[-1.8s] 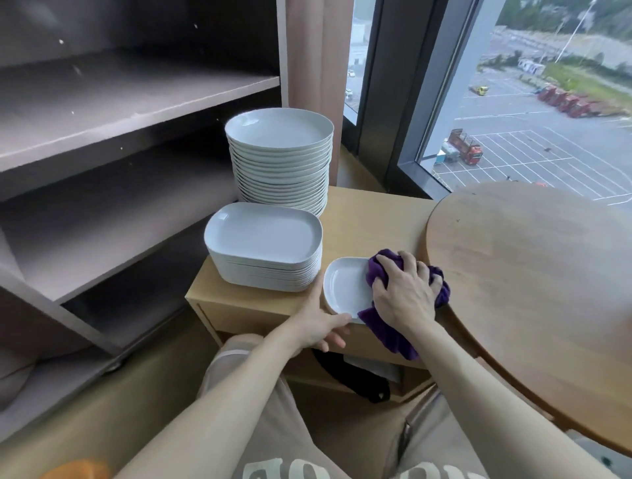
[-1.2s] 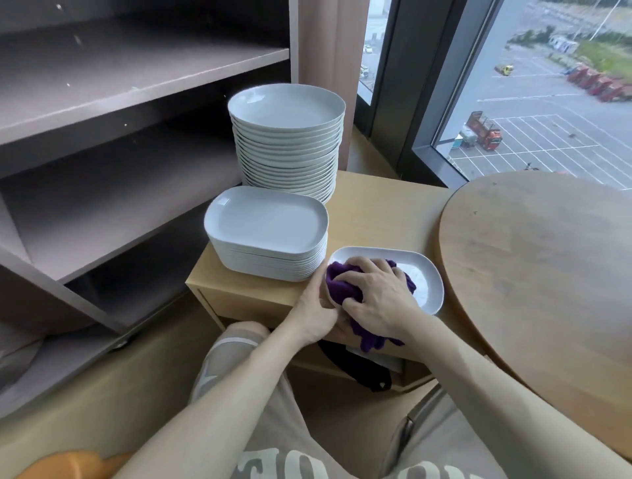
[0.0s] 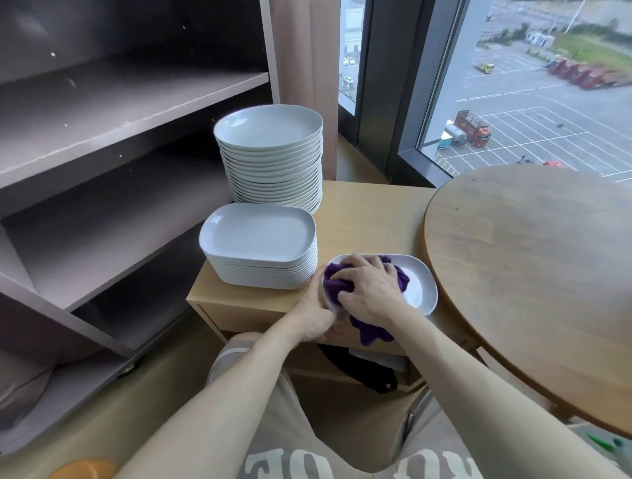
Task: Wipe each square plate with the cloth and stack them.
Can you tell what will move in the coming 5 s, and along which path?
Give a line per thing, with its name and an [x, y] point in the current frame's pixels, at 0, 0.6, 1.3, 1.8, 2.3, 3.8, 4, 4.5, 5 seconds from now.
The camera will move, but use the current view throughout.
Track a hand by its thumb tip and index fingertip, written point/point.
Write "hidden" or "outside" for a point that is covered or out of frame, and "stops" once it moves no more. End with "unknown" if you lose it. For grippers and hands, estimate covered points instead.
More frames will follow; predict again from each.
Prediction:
purple cloth: [363, 294] [416, 304] [403, 319] [405, 313] [408, 304] [399, 313] [402, 310] [402, 298] [373, 286]
white rounded rectangular plate: [380, 286] [377, 288] [378, 292] [373, 281] [366, 279] [261, 230] stops
left hand: [348, 312]/[333, 264] [350, 314]/[325, 262] [345, 312]/[331, 268] [315, 308]/[324, 314] [312, 295]/[321, 303] [204, 273]/[226, 252] [223, 280]/[233, 239] [316, 314]/[327, 282] [329, 304]/[325, 286]
right hand: [341, 293]/[328, 284] [395, 304]/[388, 288] [381, 330]/[374, 297] [394, 307]/[383, 279] [402, 293]/[391, 267] [390, 303]/[381, 275] [396, 299]/[387, 274] [399, 285]/[396, 262] [350, 269]/[344, 255]

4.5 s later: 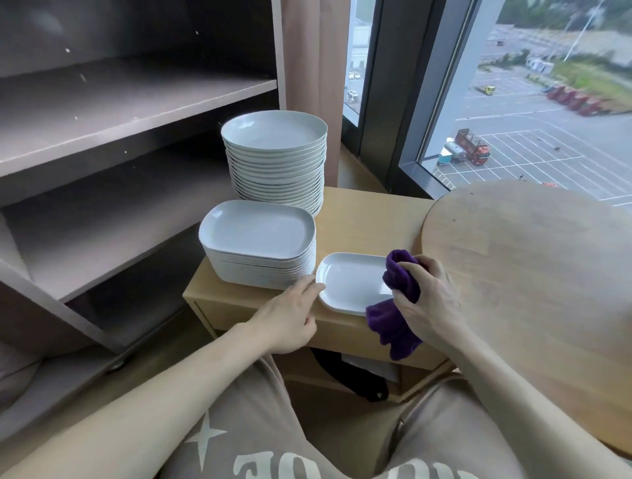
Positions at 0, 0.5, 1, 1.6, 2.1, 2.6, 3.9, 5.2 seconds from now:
purple cloth: [397, 304] [369, 291] [365, 315] [402, 303] [359, 322] [421, 300] [417, 320] [415, 308]
white rounded rectangular plate: [365, 283] [367, 283] [366, 283] [362, 285] [368, 283] [366, 284] [369, 287] [373, 248]
left hand: [312, 316]/[324, 285] [325, 307]/[321, 289] [329, 305]/[314, 296] [330, 303]/[315, 296] [329, 303]/[314, 296] [328, 302]/[315, 295] [343, 314]/[345, 307] [335, 248]/[335, 251]
right hand: [395, 291]/[393, 269] [348, 273]/[342, 260] [348, 311]/[338, 300] [375, 275]/[379, 271] [332, 305]/[342, 299] [386, 272]/[394, 267] [413, 302]/[401, 282] [412, 294]/[404, 267]

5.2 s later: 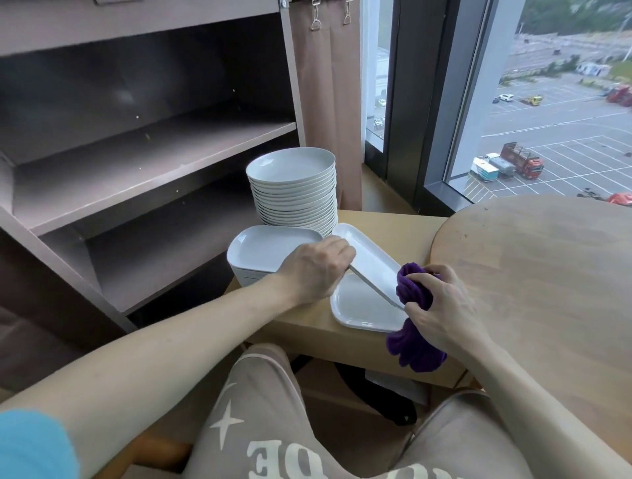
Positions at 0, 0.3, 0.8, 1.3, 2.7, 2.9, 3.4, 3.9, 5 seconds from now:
purple cloth: [415, 318] [411, 316] [408, 318] [405, 295] [367, 301] [363, 311] [388, 312] [367, 305] [362, 299]
white rounded rectangular plate: [373, 263] [331, 242] [282, 243] [273, 248] stops
white rounded rectangular plate: [373, 304] [373, 304] [373, 304] [373, 304] [380, 311] [379, 308] [375, 312] [385, 311] [388, 312]
left hand: [335, 262]/[335, 265] [289, 249]/[286, 247] [243, 257]/[241, 258] [294, 293]/[300, 285] [358, 342]/[352, 299] [357, 343]/[353, 286] [358, 344]/[344, 284] [360, 341]/[354, 295] [360, 339]/[355, 294]
right hand: [411, 304]/[404, 280] [410, 302]/[405, 277] [411, 303]/[408, 277] [423, 271]/[436, 237] [340, 299]/[350, 286] [338, 318]/[339, 303] [375, 315]/[383, 292] [340, 308]/[344, 290] [336, 302]/[348, 280]

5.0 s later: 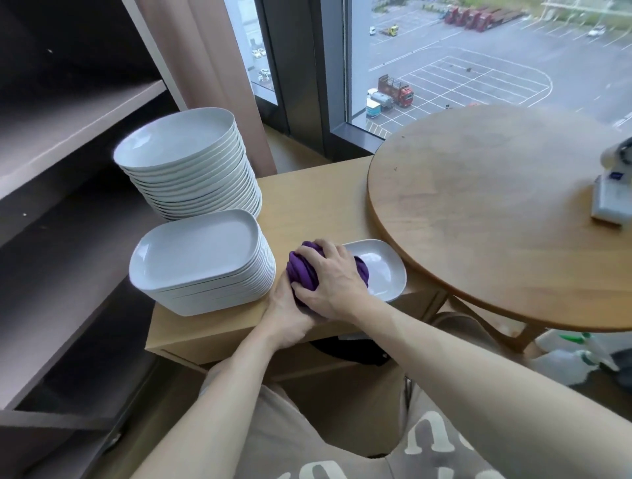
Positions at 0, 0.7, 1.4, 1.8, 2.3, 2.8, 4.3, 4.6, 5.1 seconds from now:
purple cloth: [321, 270] [343, 275] [374, 274] [371, 268] [370, 257] [375, 259] [369, 287] [358, 289] [329, 271]
white rounded rectangular plate: [354, 275] [348, 277] [342, 277] [341, 273] [340, 252] [266, 220] [191, 250] stops
white rounded rectangular plate: hidden hidden hidden hidden [374, 296] [374, 296] [338, 281] [332, 279] [336, 275]
left hand: [334, 313]/[311, 267] [338, 316]/[312, 261] [333, 314]/[294, 260] [330, 306]/[291, 255] [329, 292]/[308, 257] [263, 258]/[223, 248] [323, 314]/[290, 259] [332, 316]/[286, 257] [325, 307]/[291, 258]
right hand: [294, 284]/[298, 255] [323, 289]/[332, 252] [374, 277]/[365, 245] [365, 268]/[361, 241] [367, 254]/[363, 227] [371, 250]/[368, 221] [356, 301]/[350, 264] [340, 300]/[338, 269] [295, 275]/[305, 258]

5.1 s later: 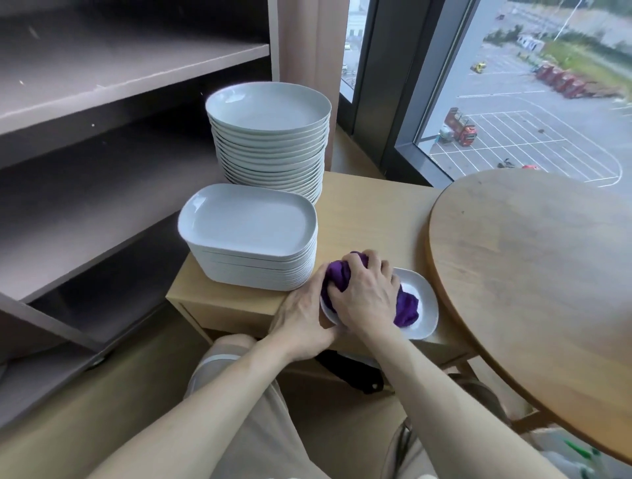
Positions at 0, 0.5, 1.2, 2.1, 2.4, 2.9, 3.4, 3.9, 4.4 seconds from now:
purple cloth: [365, 289] [368, 295] [386, 316] [391, 312] [393, 313] [399, 304] [418, 297] [417, 295] [385, 325]
white rounded rectangular plate: [380, 301] [385, 297] [383, 301] [382, 304] [383, 307] [380, 305] [391, 294] [257, 205] [242, 218]
left hand: [353, 326]/[335, 264] [359, 324]/[344, 266] [357, 328]/[330, 264] [348, 322]/[330, 265] [345, 321]/[332, 266] [349, 321]/[326, 271] [362, 301]/[360, 264] [217, 232]/[197, 201] [211, 261]/[183, 206]
right hand: [331, 281]/[345, 267] [338, 285]/[344, 270] [365, 306]/[379, 299] [366, 334]/[391, 286] [371, 326]/[391, 288] [370, 300]/[391, 275] [399, 298]/[416, 276] [405, 272]/[424, 254] [383, 286]/[389, 273]

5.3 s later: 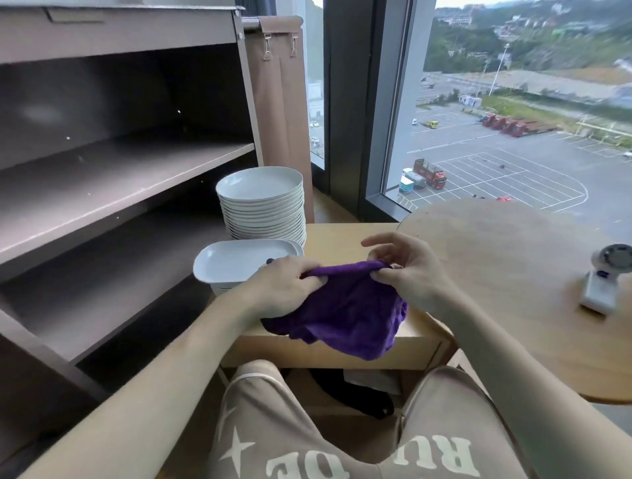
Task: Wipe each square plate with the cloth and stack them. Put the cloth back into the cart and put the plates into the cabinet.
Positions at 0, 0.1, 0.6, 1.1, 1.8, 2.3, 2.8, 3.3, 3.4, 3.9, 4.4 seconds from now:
purple cloth: [344, 306] [351, 304] [355, 337] [357, 269] [350, 120] [314, 27] outside [170, 23] stops
left hand: [326, 274]/[333, 287] [315, 291]/[327, 297] [339, 274]/[348, 285] [338, 243]/[343, 266] [304, 82]/[311, 83] outside outside [152, 2]/[154, 14] outside/[159, 15] [206, 54]/[214, 50] [204, 226]/[188, 236]
right hand: [377, 276]/[363, 249] [367, 268]/[351, 244] [362, 247]/[363, 246] [380, 238]/[373, 251] [387, 84]/[400, 88] outside outside [211, 13]/[200, 19] [210, 10]/[199, 17] [277, 90]/[263, 84] [283, 235]/[296, 236]

